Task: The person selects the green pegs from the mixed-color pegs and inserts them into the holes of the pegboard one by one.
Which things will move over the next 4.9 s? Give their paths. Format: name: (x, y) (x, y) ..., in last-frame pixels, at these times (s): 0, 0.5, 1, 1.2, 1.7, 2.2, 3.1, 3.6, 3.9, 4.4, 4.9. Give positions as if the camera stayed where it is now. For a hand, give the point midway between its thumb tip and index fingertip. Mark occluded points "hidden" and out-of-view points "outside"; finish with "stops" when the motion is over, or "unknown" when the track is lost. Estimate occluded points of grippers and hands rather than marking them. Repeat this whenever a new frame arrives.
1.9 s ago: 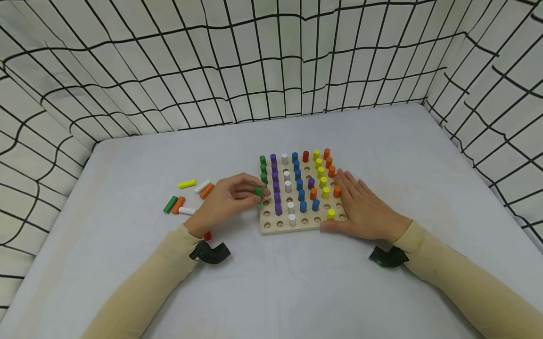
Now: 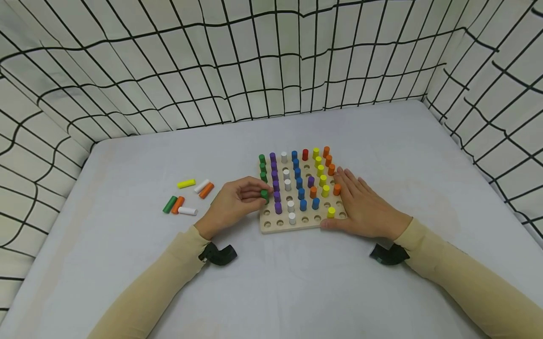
left hand: (257, 196) (255, 194) (237, 184) (222, 178) (181, 172) (159, 176) (164, 195) stops

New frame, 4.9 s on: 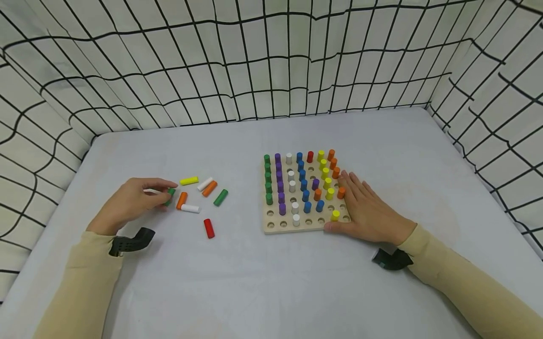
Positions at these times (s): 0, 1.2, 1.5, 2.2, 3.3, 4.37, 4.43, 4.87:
green cylindrical peg: (170, 195) (181, 185) (200, 188) (227, 196) (260, 204) (270, 209) stops
left hand: (166, 193) (174, 179) (193, 182) (219, 192) (251, 203) (261, 208) stops

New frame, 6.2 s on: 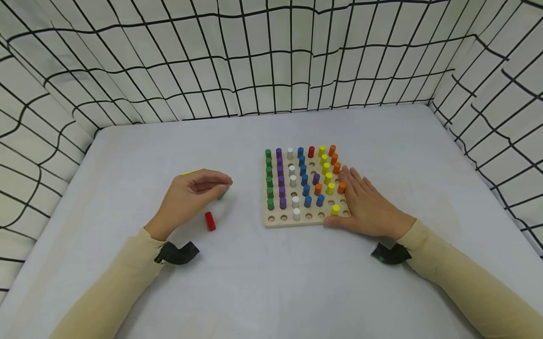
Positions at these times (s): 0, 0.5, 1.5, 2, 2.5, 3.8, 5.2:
green cylindrical peg: (222, 193) (222, 193) (227, 194) (227, 194) (227, 191) (228, 186) (253, 196)
left hand: (218, 185) (211, 182) (220, 196) (221, 195) (220, 191) (222, 184) (246, 196)

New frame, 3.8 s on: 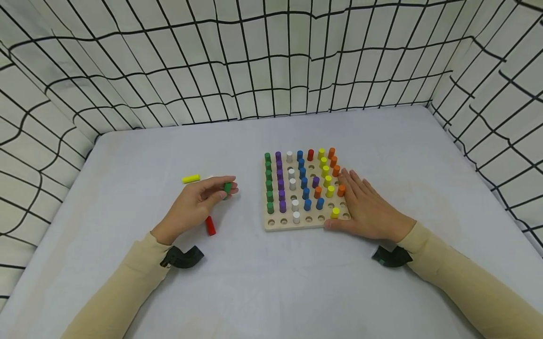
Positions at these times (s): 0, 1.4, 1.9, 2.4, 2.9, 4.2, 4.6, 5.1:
green cylindrical peg: (227, 189) (252, 199) (262, 206) (268, 213) (272, 217) stops
left hand: (222, 188) (246, 200) (257, 207) (263, 215) stops

